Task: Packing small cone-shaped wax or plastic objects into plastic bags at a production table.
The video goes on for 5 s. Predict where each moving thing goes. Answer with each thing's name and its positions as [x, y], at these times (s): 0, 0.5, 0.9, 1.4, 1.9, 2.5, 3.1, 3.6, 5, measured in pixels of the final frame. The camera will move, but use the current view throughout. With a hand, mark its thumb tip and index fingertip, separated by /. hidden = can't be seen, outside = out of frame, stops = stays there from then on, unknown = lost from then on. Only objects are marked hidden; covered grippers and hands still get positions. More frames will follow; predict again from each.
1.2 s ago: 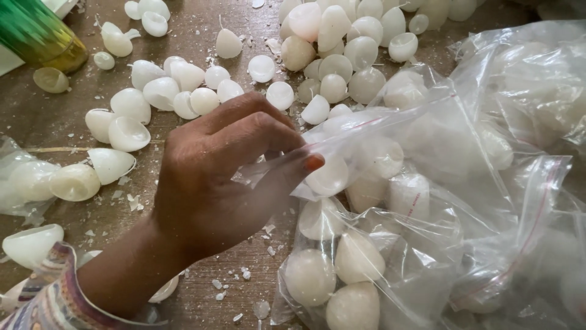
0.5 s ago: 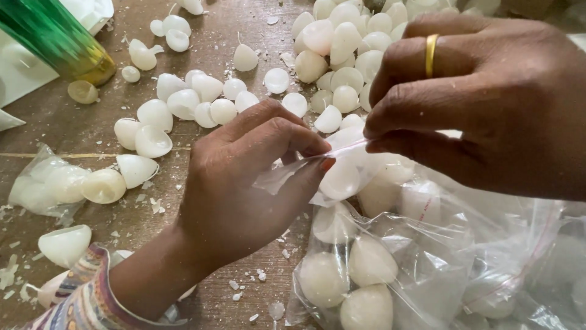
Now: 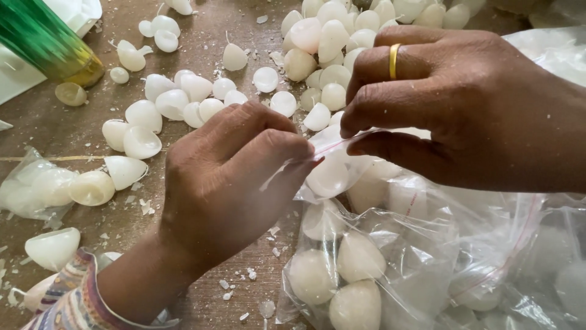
clear zip bag with red seal line: [346, 160] [343, 166] [344, 170] [351, 164] [363, 155] [360, 148] [359, 158] [351, 164] [339, 161]
left hand: [320, 155]/[302, 141] [324, 161]/[308, 158] [326, 166]/[312, 161] [311, 157]/[303, 158] [303, 165]/[262, 170] [278, 154]/[256, 151] [296, 164]/[280, 164] [318, 171]/[306, 161] [357, 196]/[351, 182]
right hand: [351, 155]/[356, 134] [348, 161]/[358, 144] [349, 167]/[356, 147] [360, 155]/[366, 135] [374, 131]/[389, 117] [381, 119]/[378, 110] [385, 131]/[389, 119] [371, 158]/[385, 144] [365, 212]/[352, 189]

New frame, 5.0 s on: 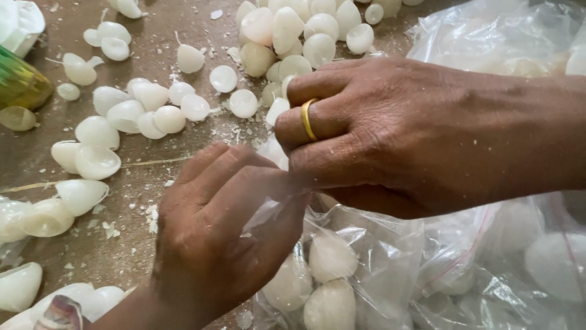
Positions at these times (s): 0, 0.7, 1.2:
clear zip bag with red seal line: [279, 160] [307, 173] [309, 173]
left hand: [304, 194]/[291, 181] [291, 185]/[277, 179] [301, 193]/[284, 187]
right hand: [312, 211]/[297, 188] [325, 185]/[342, 162] [328, 181]/[346, 161]

